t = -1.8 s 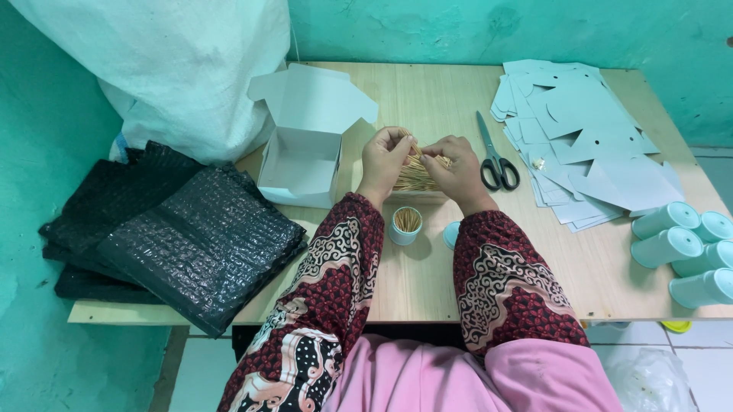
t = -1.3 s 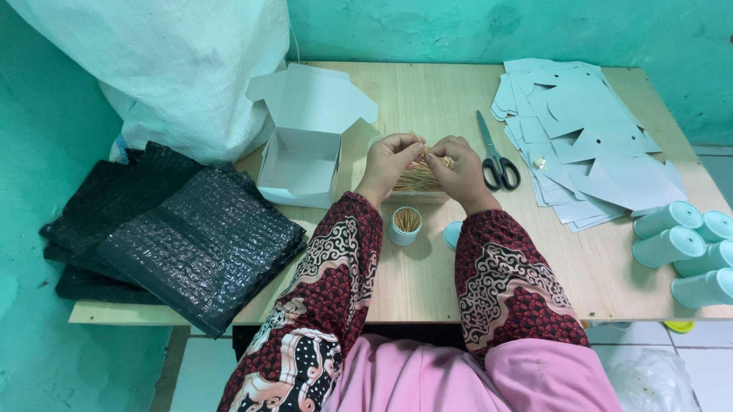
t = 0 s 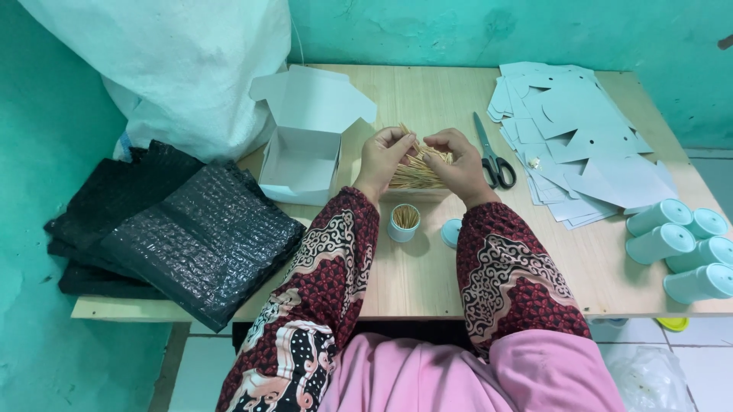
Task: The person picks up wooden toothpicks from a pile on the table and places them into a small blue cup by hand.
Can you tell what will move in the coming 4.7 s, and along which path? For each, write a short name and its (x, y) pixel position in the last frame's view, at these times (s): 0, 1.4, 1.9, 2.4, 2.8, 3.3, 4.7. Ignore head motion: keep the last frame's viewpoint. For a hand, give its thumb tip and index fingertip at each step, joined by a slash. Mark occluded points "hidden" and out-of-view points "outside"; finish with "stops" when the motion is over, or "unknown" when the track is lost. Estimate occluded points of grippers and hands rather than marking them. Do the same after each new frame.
small bunch of wooden toothpicks: (412, 138) (415, 212) (413, 220) (411, 223) (412, 222) hidden hidden
left hand: (413, 135)/(413, 137) (413, 216)/(416, 220) (397, 212)/(410, 215) (396, 211)/(409, 217) (399, 213)/(410, 220) (412, 153)/(425, 147) (403, 142)/(408, 131)
right hand: (421, 156)/(425, 138) (421, 211)/(419, 210) (417, 218)/(416, 216) (427, 216)/(415, 213) (430, 217)/(417, 219) (425, 165)/(428, 163) (433, 153)/(430, 153)

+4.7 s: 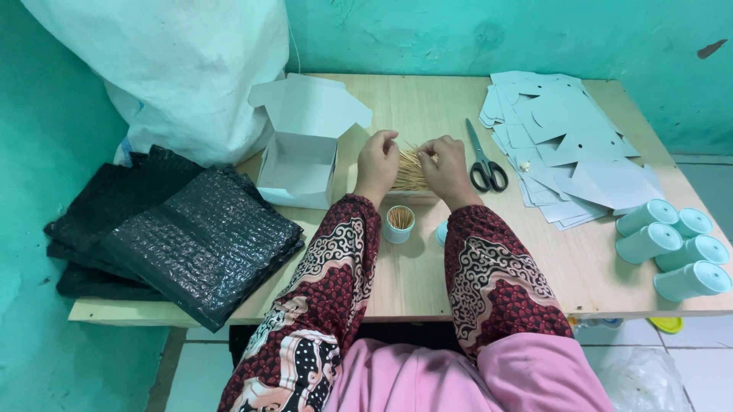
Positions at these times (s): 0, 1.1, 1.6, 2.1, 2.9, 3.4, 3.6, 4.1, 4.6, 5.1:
small bunch of wooden toothpicks: (413, 148) (414, 151) (404, 145) (406, 145) (411, 145) (404, 139) (402, 138) (398, 136) (416, 147) (420, 151)
left hand: (392, 144)/(396, 133) (410, 145)/(412, 151) (402, 138)/(403, 146) (408, 146)/(408, 151) (414, 154)/(413, 159) (406, 146)/(407, 149) (407, 145)/(407, 149) (403, 144)/(405, 147) (416, 158)/(416, 160) (417, 159)/(420, 156)
right hand: (420, 154)/(417, 154) (416, 155)/(414, 155) (416, 159)/(414, 149) (415, 157)/(414, 150) (423, 153)/(421, 145) (415, 176)/(411, 170) (415, 174)/(412, 171) (426, 153)/(421, 155) (423, 153)/(422, 149) (426, 154)/(421, 149)

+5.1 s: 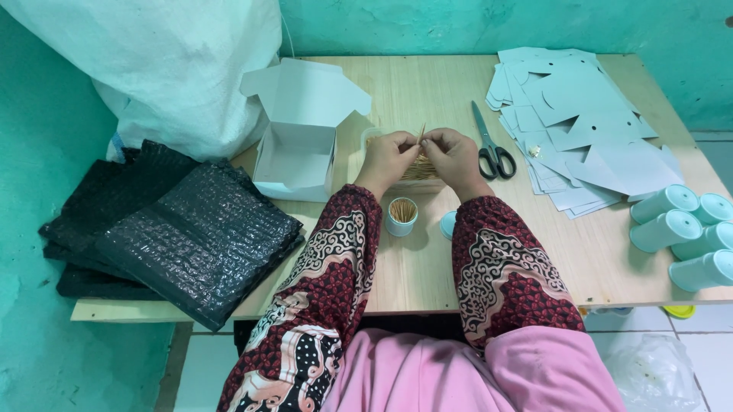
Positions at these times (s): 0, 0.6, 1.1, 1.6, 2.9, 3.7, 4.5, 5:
small bunch of wooden toothpicks: (420, 138) (410, 133) (406, 132) (404, 130) (409, 134) (423, 145) (421, 169) (404, 206)
left hand: (417, 148)/(420, 144) (412, 141)/(413, 144) (410, 138)/(409, 142) (409, 136)/(408, 140) (412, 140)/(411, 143) (424, 161)/(427, 159) (419, 178)/(426, 175) (388, 211)/(406, 208)
right hand: (427, 141)/(421, 137) (422, 147)/(422, 138) (418, 152)/(416, 151) (420, 154)/(417, 155) (418, 156)/(417, 149) (424, 146)/(424, 143) (423, 168)/(422, 165) (407, 208)/(407, 203)

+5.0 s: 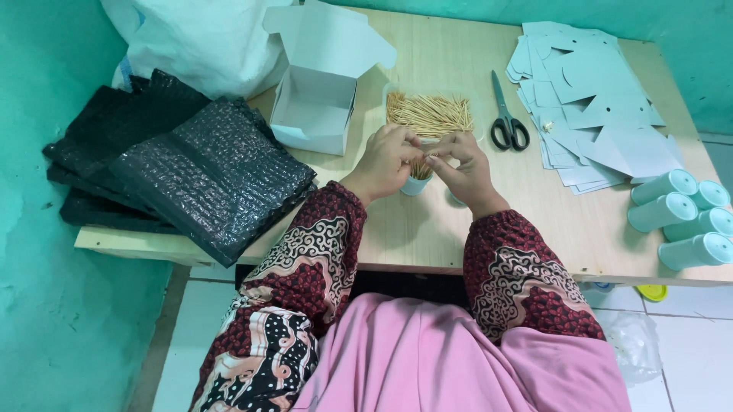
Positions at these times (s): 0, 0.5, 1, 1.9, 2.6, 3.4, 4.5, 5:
small bunch of wooden toothpicks: hidden hidden hidden hidden (433, 100) (436, 88) (426, 77) (422, 72)
left hand: (405, 162)/(424, 160) (398, 162)/(414, 166) (398, 161)/(415, 159) (402, 149)/(418, 150) (418, 100)/(430, 96) (424, 91)/(426, 61) (423, 72)/(427, 75) (419, 66)/(421, 68)
right hand: (426, 158)/(427, 152) (421, 166)/(424, 161) (431, 162)/(426, 153) (442, 149)/(432, 137) (434, 109)/(441, 104) (447, 99)/(444, 99) (448, 93)/(444, 82) (439, 99)/(434, 96)

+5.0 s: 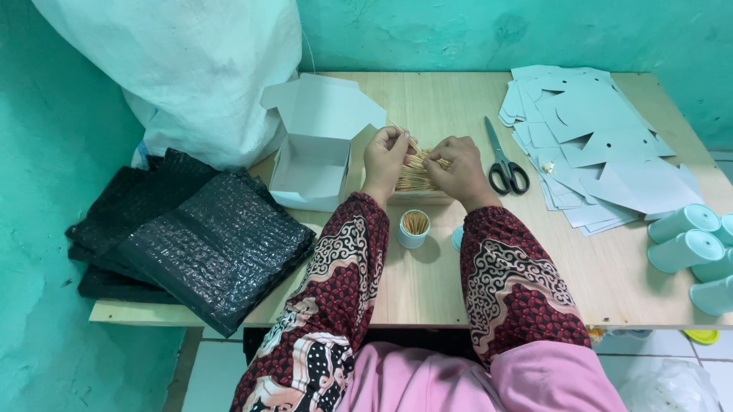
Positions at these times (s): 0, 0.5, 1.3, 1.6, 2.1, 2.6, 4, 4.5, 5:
small bunch of wooden toothpicks: (409, 140) (419, 145) (426, 148) (428, 151) (430, 152) (433, 158) (414, 234) (414, 237) hidden
left hand: (406, 134)/(408, 136) (421, 142)/(421, 143) (427, 153)/(429, 154) (431, 157)/(433, 157) (428, 159)/(431, 159) (432, 171)/(434, 167) (395, 237)/(417, 230) (391, 235)/(417, 229) (399, 212)/(416, 209)
right hand: (430, 160)/(425, 158) (427, 159)/(424, 156) (422, 179)/(432, 122) (420, 177)/(430, 127) (428, 161)/(438, 130) (437, 154)/(435, 149) (418, 229)/(418, 226) (419, 236)/(416, 231) (426, 221)/(422, 212)

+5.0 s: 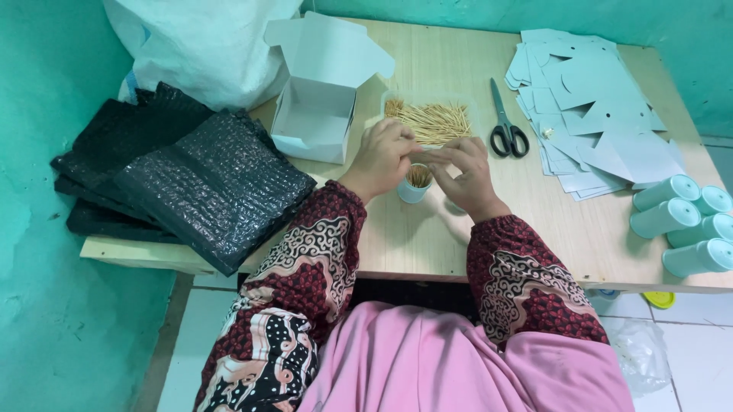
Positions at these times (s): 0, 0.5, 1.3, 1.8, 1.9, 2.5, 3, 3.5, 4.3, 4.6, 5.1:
small bunch of wooden toothpicks: hidden hidden (432, 107) (436, 102) (427, 96) (420, 83) (426, 90) (441, 96) (431, 92) (430, 92) (425, 88)
left hand: (403, 155)/(420, 152) (414, 120)/(415, 123) (422, 98)/(427, 77) (435, 98)/(437, 100) (426, 94)/(429, 96) (420, 85)/(424, 85) (427, 91)/(429, 90) (438, 100)/(438, 98) (429, 87)/(432, 91) stops
right hand: (430, 164)/(428, 153) (430, 129)/(435, 124) (438, 116)/(437, 115) (439, 110)/(435, 109) (437, 116)/(432, 117) (434, 122)/(434, 122) (447, 100)/(445, 104) (447, 100)/(444, 105) (439, 108)/(438, 102) (440, 107)/(437, 106) (450, 102)/(444, 105)

